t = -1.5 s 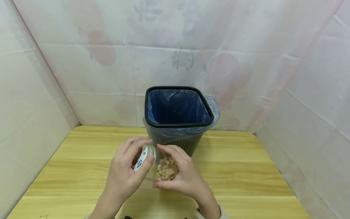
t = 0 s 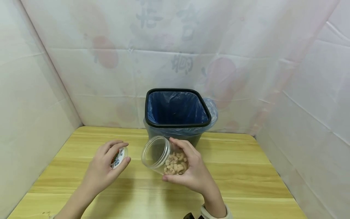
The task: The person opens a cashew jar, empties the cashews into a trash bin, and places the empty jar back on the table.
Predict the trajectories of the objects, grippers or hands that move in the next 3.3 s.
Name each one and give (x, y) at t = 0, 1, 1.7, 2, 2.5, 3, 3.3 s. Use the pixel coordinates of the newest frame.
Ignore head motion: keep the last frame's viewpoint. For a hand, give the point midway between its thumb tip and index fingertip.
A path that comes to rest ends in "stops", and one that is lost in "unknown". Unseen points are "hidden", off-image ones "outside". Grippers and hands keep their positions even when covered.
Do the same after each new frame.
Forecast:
clear plastic jar: (166, 158) (167, 156) (167, 157) (167, 157) (168, 157) (185, 151) (198, 141)
round jar lid with printed label: (118, 158) (109, 158) (106, 163) (105, 164) hidden hidden hidden
cashews: (176, 164) (178, 162) (177, 163) (177, 162) (177, 164) (195, 157) (209, 149)
left hand: (133, 153) (122, 158) (119, 168) (118, 169) (131, 153) (151, 128) (161, 132)
right hand: (171, 160) (173, 158) (172, 158) (172, 159) (174, 158) (192, 153) (204, 144)

